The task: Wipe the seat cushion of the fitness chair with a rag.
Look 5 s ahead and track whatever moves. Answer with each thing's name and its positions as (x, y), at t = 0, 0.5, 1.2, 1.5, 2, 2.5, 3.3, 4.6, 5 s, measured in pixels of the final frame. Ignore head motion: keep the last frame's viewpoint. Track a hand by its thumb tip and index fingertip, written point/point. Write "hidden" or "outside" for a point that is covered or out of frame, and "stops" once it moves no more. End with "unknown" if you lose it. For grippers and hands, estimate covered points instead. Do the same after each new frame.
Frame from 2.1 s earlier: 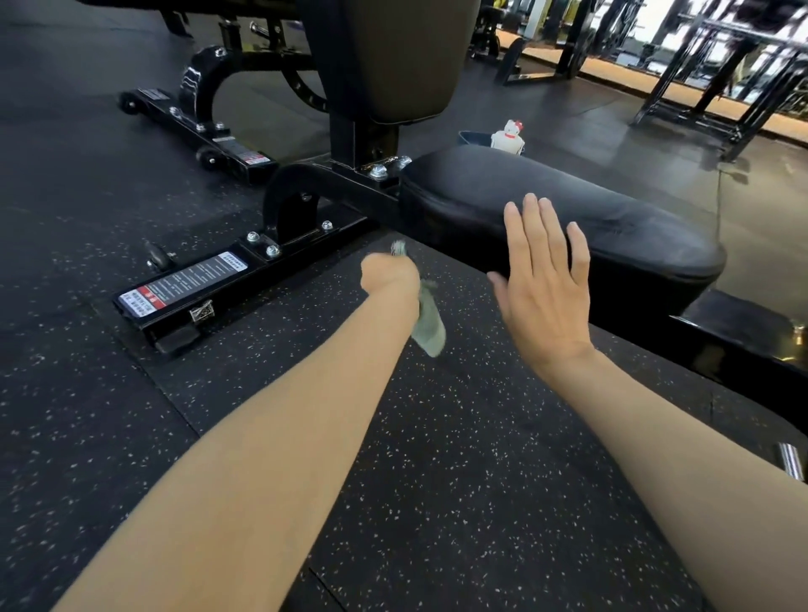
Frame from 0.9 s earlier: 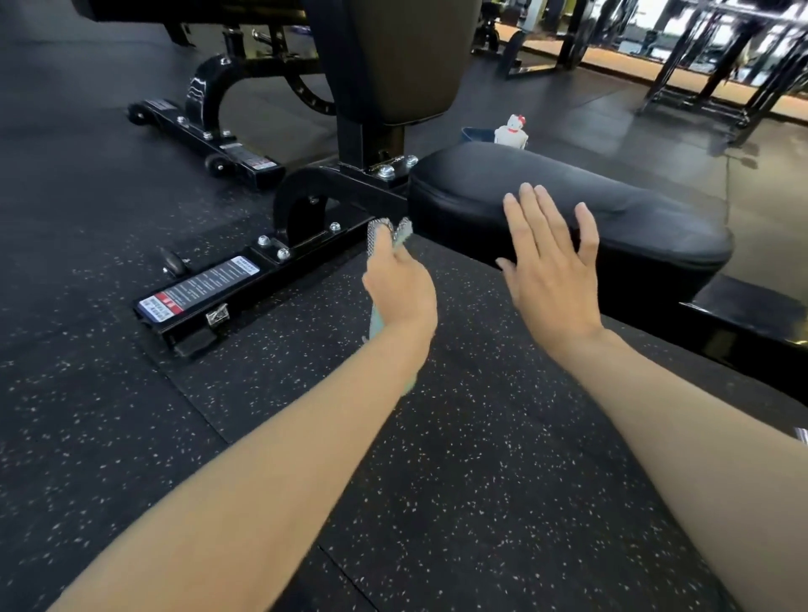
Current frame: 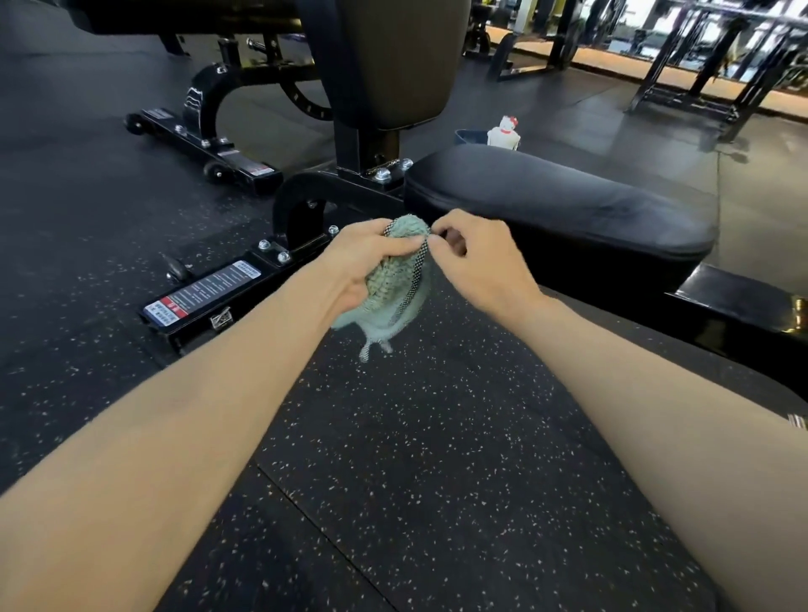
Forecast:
green mesh rag: (394, 288) (411, 345) (366, 288) (424, 237) (386, 293) (451, 299) (377, 293) (461, 362) (491, 304)
left hand: (423, 247)/(421, 239) (419, 288)/(425, 294) (411, 235)/(425, 240) (443, 259)/(437, 224) (413, 242)/(410, 230) (462, 246)/(438, 221) (366, 165)/(352, 164) (417, 221)/(422, 219) (538, 257)/(520, 230)
right hand: (430, 236)/(429, 233) (437, 272)/(437, 284) (499, 266)/(486, 211) (531, 258)/(505, 201) (542, 253)/(537, 193) (539, 245)/(537, 193) (551, 272)/(535, 202) (643, 300)/(709, 210) (648, 292)/(720, 215)

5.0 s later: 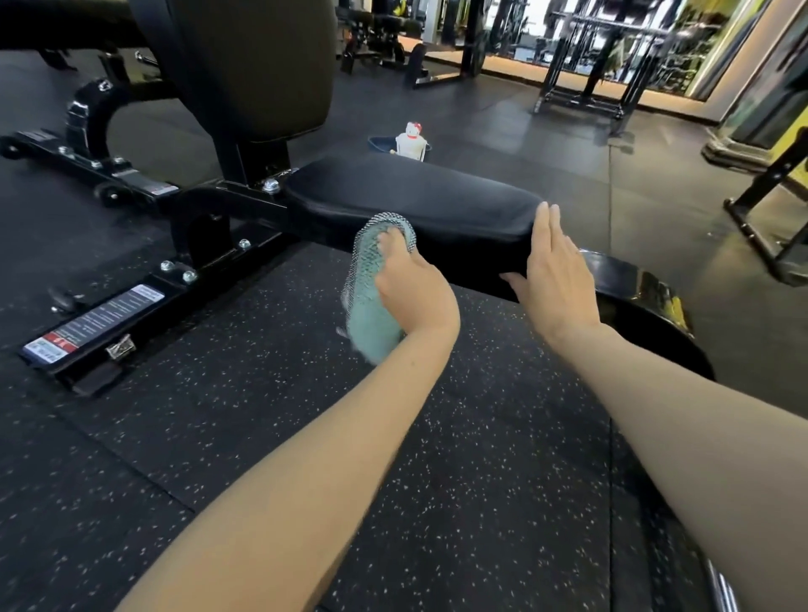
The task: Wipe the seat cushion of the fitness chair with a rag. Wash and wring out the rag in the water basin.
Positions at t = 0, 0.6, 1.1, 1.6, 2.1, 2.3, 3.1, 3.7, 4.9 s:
green mesh rag: (370, 297) (414, 314) (423, 184) (391, 96) hidden hidden hidden outside outside
left hand: (403, 249)/(388, 226) (467, 266)/(476, 254) (420, 191)/(443, 196) (371, 34)/(391, 48) unknown
right hand: (507, 271)/(548, 199) (512, 273)/(543, 205) (495, 287)/(536, 252) (434, 185)/(450, 153) unknown

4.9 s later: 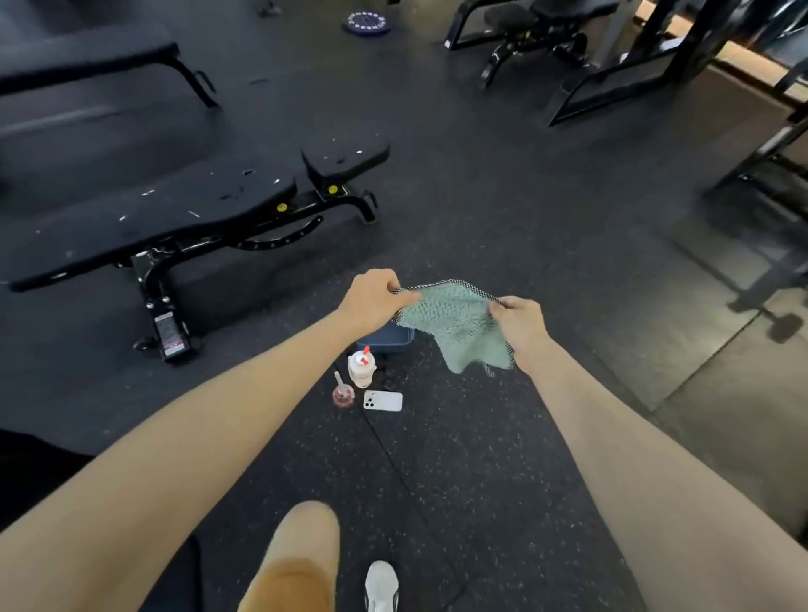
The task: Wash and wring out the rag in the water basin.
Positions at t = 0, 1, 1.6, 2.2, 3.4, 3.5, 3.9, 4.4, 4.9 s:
green mesh rag: (457, 322) (392, 238) (385, 297) (383, 330) (392, 338) (390, 338) (380, 335) stops
left hand: (420, 292)/(394, 301) (361, 234)/(366, 238) (363, 305)/(368, 306) (371, 327)/(372, 329) (381, 319)/(382, 326) (379, 319)/(381, 325) (373, 320)/(368, 328) (379, 326)/(379, 330) (382, 318)/(380, 322)
right hand: (490, 307)/(481, 310) (410, 227)/(410, 242) (394, 289)/(397, 299) (391, 325)/(393, 325) unknown

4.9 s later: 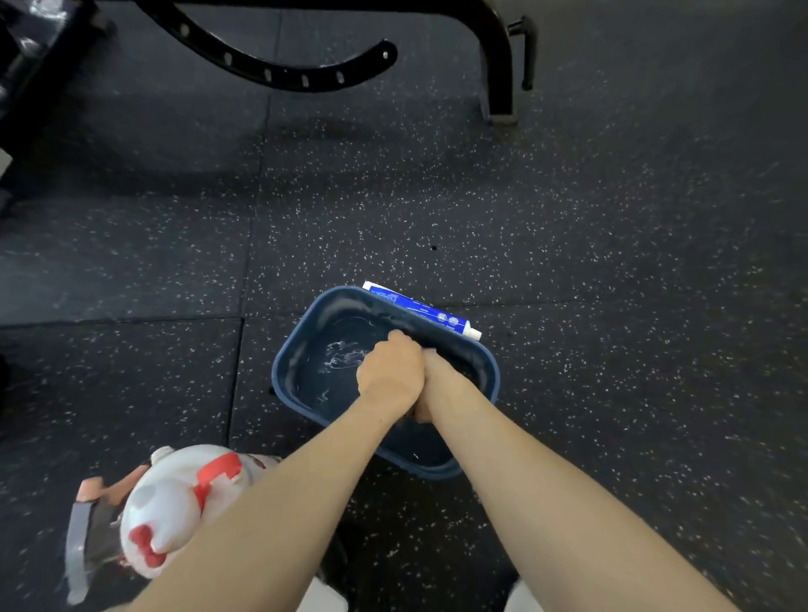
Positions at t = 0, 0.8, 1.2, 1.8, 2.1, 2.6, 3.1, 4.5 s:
green mesh rag: (389, 380) (390, 395) (402, 388) (407, 399) (410, 406) (391, 394) (394, 395) (397, 396)
left hand: (403, 336)/(396, 343) (401, 380)/(390, 352) (387, 375)/(377, 380) (414, 341)/(404, 352) (403, 347)/(402, 362) (350, 366)/(343, 364) (365, 371)/(354, 359) (372, 346)/(365, 341)
right hand: (395, 357)/(401, 358) (426, 383)/(428, 374) (415, 385)/(413, 388) (391, 352)/(392, 352) (410, 365)/(392, 364) (424, 379)/(424, 372) (413, 370)/(424, 378) (402, 367)/(399, 383)

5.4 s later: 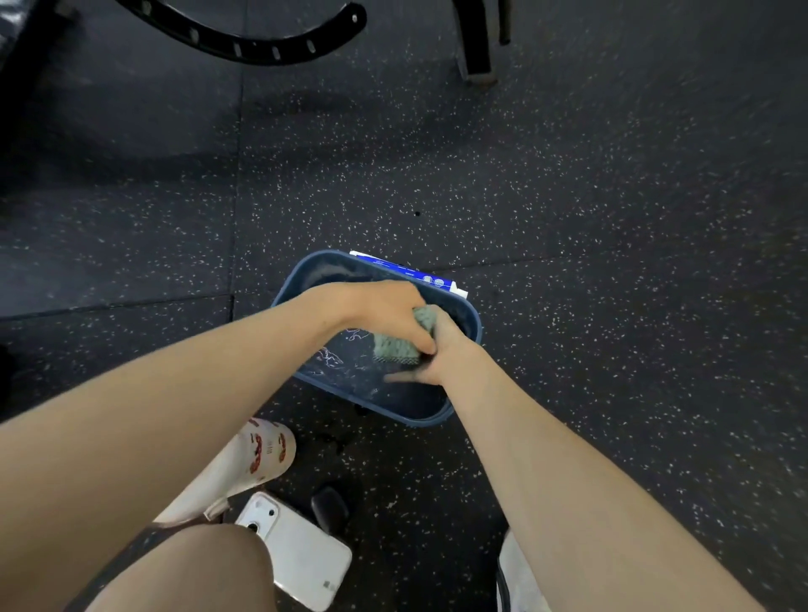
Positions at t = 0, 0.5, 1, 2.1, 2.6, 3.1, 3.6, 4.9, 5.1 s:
green mesh rag: (401, 341) (442, 343) (398, 340) (411, 318) (382, 290) (369, 340) (389, 354) (388, 296) (395, 291)
left hand: (432, 347)/(420, 345) (439, 290)/(426, 308) (391, 287)/(378, 303) (414, 310)/(426, 309) (388, 293)/(384, 296) (368, 284)/(349, 315) (361, 366)/(386, 334) (388, 281)/(395, 288) (383, 263)/(393, 272)

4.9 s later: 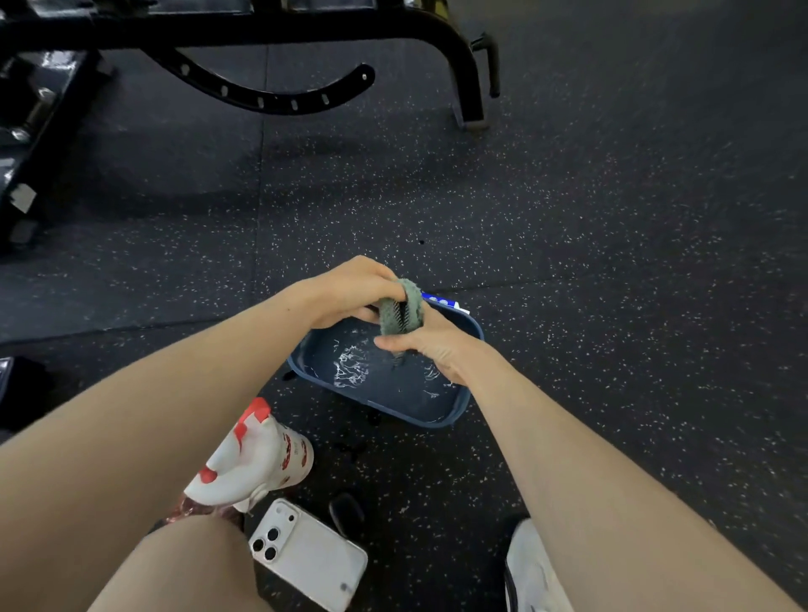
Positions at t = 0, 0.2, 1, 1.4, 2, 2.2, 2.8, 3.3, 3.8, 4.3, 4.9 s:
green mesh rag: (401, 312) (407, 307) (404, 327) (410, 334) (407, 343) (404, 343) (404, 334) (402, 342) (408, 332) (413, 322) (399, 336)
left hand: (403, 297)/(408, 304) (398, 282)/(406, 291) (402, 326)/(402, 310) (374, 340)/(407, 306) (388, 347)/(385, 350) (391, 360)/(383, 359) (384, 340)/(402, 312) (392, 340)/(387, 339) (384, 379)/(389, 355) (392, 334)/(407, 296) (388, 335)/(384, 332)
right hand: (370, 347)/(383, 305) (379, 331)/(387, 320) (412, 292)/(373, 318) (395, 330)/(395, 344) (392, 360)/(404, 354) (397, 354)/(406, 344) (394, 364)/(397, 369) (395, 361)/(405, 362) (412, 341)/(414, 343) (394, 358)/(415, 348) (401, 344)/(405, 344)

